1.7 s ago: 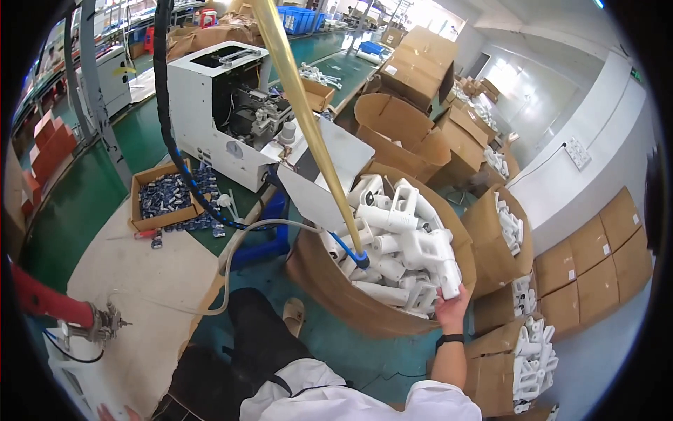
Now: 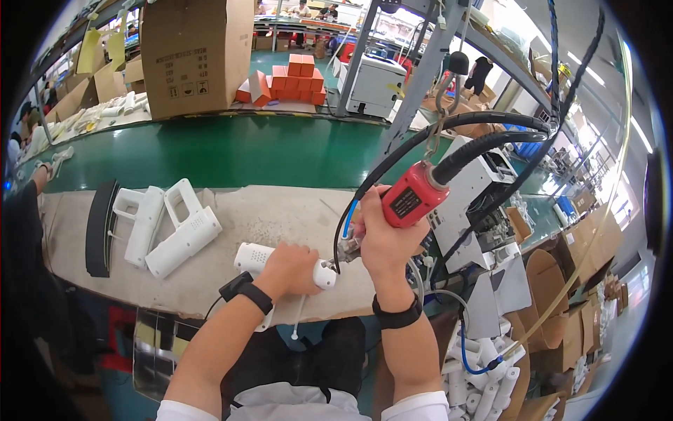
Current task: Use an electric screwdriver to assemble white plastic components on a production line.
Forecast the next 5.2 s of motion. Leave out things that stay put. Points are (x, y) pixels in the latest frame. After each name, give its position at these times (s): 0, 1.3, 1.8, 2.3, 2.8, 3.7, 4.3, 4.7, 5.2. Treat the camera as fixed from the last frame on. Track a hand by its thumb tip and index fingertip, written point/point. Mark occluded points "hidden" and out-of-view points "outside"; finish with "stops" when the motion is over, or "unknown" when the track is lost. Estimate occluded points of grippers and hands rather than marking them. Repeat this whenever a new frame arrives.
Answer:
red electric screwdriver: (406, 202) (392, 195) (392, 196) (374, 196) (409, 196) (342, 161) (309, 174) (347, 178) (347, 181)
white plastic gun-shaped housing: (279, 268) (274, 268) (275, 268) (275, 267) (276, 267) (285, 266) (288, 267) (295, 256) (294, 256)
left hand: (317, 290)/(309, 264) (310, 267)/(318, 258) (327, 279)/(320, 254) (322, 288)/(311, 258) (320, 277)/(307, 255) (288, 287)/(273, 251) (291, 289)/(273, 251) (294, 278)/(277, 244) (277, 275)/(258, 241)
right hand: (370, 189)/(374, 190) (351, 187)/(356, 185) (351, 188)/(355, 186) (348, 192)/(350, 193) (371, 189)/(372, 191) (304, 160)/(308, 162) (282, 175)/(287, 177) (309, 177)/(311, 177) (306, 179)/(311, 180)

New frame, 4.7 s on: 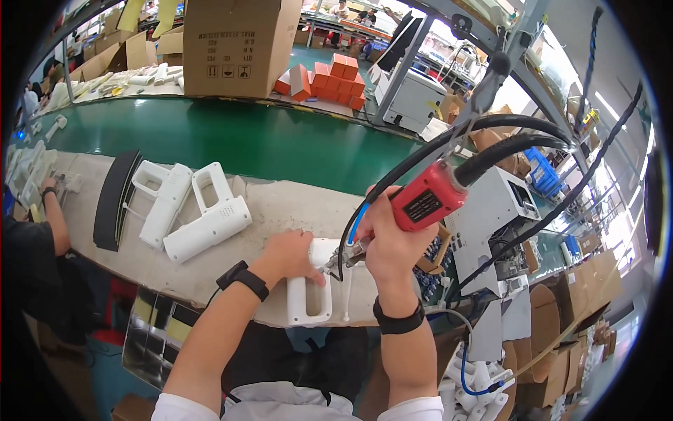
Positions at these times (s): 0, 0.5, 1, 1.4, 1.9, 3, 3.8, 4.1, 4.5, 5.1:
red electric screwdriver: (422, 202) (422, 205) (348, 157) (331, 170) (357, 184) (371, 199) (391, 220) (407, 218) (340, 220) (417, 199)
white plastic gun-shaped housing: (324, 261) (323, 261) (322, 260) (318, 261) (319, 261) (321, 255) (317, 227) (311, 227) (304, 226) (274, 293)
left hand: (320, 282)/(306, 246) (304, 278)/(287, 240) (307, 278)/(288, 247) (308, 277)/(291, 242) (315, 286)/(285, 235) (318, 288)/(290, 242) (305, 258)/(287, 222) (309, 259)/(287, 222) (302, 255)/(290, 223) (243, 330)/(228, 282)
right hand: (378, 193)/(379, 192) (375, 194)/(379, 195) (313, 153)/(316, 158) (303, 166)/(304, 172) (316, 182)/(317, 183) (331, 193)/(334, 196) (355, 214)/(358, 217) (357, 210)/(360, 209) (304, 221)/(309, 222) (386, 308)/(409, 283)

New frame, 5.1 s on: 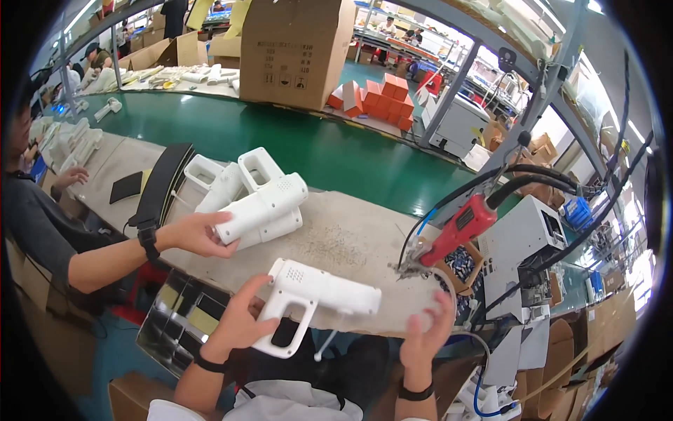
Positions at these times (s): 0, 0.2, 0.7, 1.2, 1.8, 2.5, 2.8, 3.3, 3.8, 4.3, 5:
red electric screwdriver: (463, 225) (463, 225) (463, 225) (463, 225) (463, 225) (500, 218) (504, 234) (481, 220) (451, 225) (481, 241) (471, 237)
white plastic gun-shaped housing: (313, 294) (324, 315) (413, 416) outside hidden hidden hidden hidden hidden hidden hidden
white plastic gun-shaped housing: (262, 203) (262, 203) (246, 191) (274, 253) (348, 281) (326, 272) (334, 277) (326, 278) (329, 276) (330, 274) (324, 275)
left hand: (278, 324)/(270, 279) (278, 345)/(282, 300) (216, 222)/(221, 192) (279, 283)/(274, 266) (327, 347)/(357, 317) (362, 289)/(360, 271) (373, 295)/(368, 280) (368, 298)/(359, 273) (370, 296)/(364, 275) (369, 289)/(363, 270) (365, 289)/(359, 267)
right hand: (418, 316)/(440, 296) (385, 344)/(375, 326) outside/(445, 420) outside (422, 380)/(444, 348) (480, 200)/(481, 195) (483, 224)/(485, 219) (449, 212)/(444, 211) (432, 215)/(433, 212) (458, 231)/(458, 227) (432, 227)/(434, 227)

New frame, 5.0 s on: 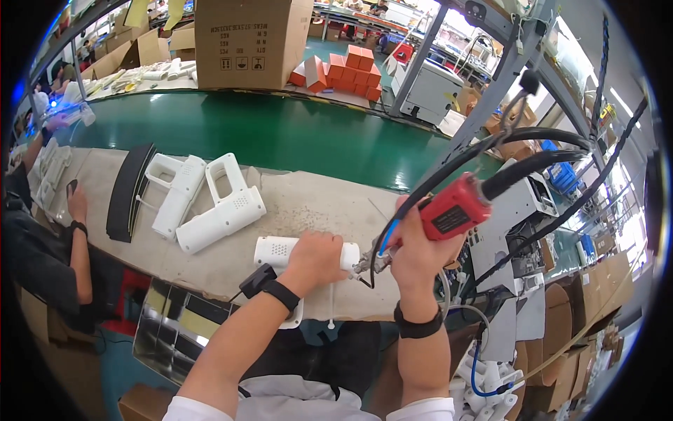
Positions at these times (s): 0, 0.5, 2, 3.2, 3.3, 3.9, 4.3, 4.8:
red electric screwdriver: (450, 212) (486, 194) (391, 196) (421, 164) (424, 165) (356, 185) (414, 178) (427, 190)
white plastic gun-shaped housing: (298, 261) (299, 268) (314, 260) (319, 259) (318, 257) (313, 267) (321, 252) (320, 250)
left hand: (343, 271)/(334, 249) (298, 285)/(291, 245) (324, 270)/(308, 234) (320, 269)/(294, 235) (321, 267)/(295, 234) (323, 277)/(295, 230) (324, 276)/(295, 229) (330, 271)/(300, 229)
right hand: (404, 202)/(407, 201) (437, 174)/(435, 175) (353, 195)/(353, 195) (329, 156)/(334, 158) (336, 154)/(342, 157) (305, 184)/(308, 188) (352, 169)/(358, 171) (371, 181)/(374, 181)

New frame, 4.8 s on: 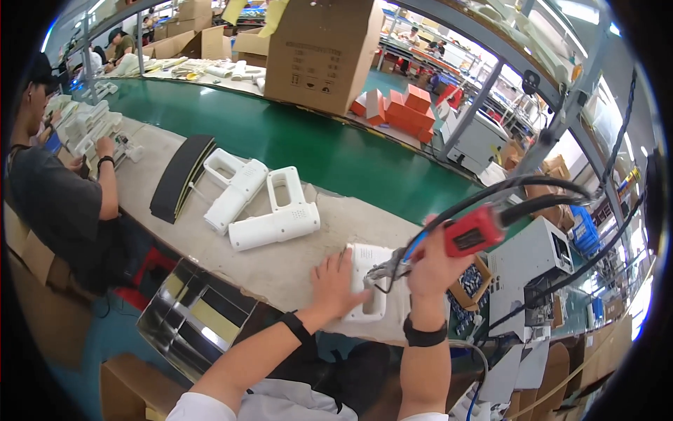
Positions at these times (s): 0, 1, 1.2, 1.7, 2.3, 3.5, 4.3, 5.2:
red electric screwdriver: (468, 234) (490, 263) (456, 252) (440, 246) (407, 259) (495, 255) (503, 262) (457, 257)
white plastic gun-shaped housing: (374, 269) (380, 257) (373, 257) (371, 255) (368, 251) (385, 259) (385, 259) (373, 255)
left hand: (364, 293)/(346, 250) (358, 281)/(346, 238) (358, 281)/(344, 240) (357, 281)/(346, 239) (361, 277)/(347, 239) (348, 300)/(351, 297) (351, 302)/(351, 297) (356, 280)/(353, 261)
right hand: (431, 219)/(432, 219) (442, 250)/(443, 252) (411, 247)/(416, 248) (400, 241)/(399, 245) (379, 255)/(386, 254) (456, 241)/(449, 244) (465, 249)/(455, 249) (411, 248)/(423, 246)

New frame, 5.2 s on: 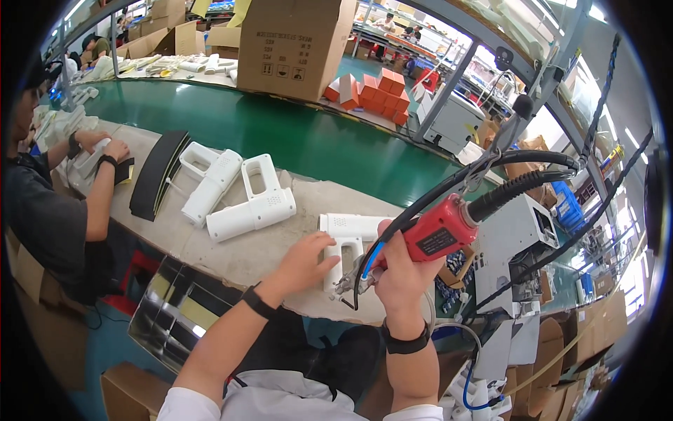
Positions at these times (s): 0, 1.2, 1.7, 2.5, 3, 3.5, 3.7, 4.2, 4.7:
red electric screwdriver: (435, 232) (438, 203) stops
white plastic gun-shaped housing: (349, 235) (306, 323) (389, 365) hidden hidden hidden hidden hidden (404, 387)
white plastic gun-shaped housing: hidden (230, 174) (230, 174) (256, 186) (254, 186) (254, 187) (256, 186) (260, 185) (321, 246)
left hand: (337, 263)/(333, 245) (274, 342)/(280, 303) (255, 250)/(245, 202) (229, 216)/(233, 185) (228, 217)/(232, 185) (228, 218)/(232, 186) (229, 218)/(232, 184) (233, 220)/(231, 186) (272, 276)/(277, 244)
right hand: (386, 224)/(398, 222) (356, 352)/(355, 328) (443, 394)/(428, 376) (403, 318)/(386, 305) (404, 323)/(389, 312) (406, 328)/(393, 318) (407, 330)/(395, 321) (426, 363)/(415, 355) outside/(409, 402)

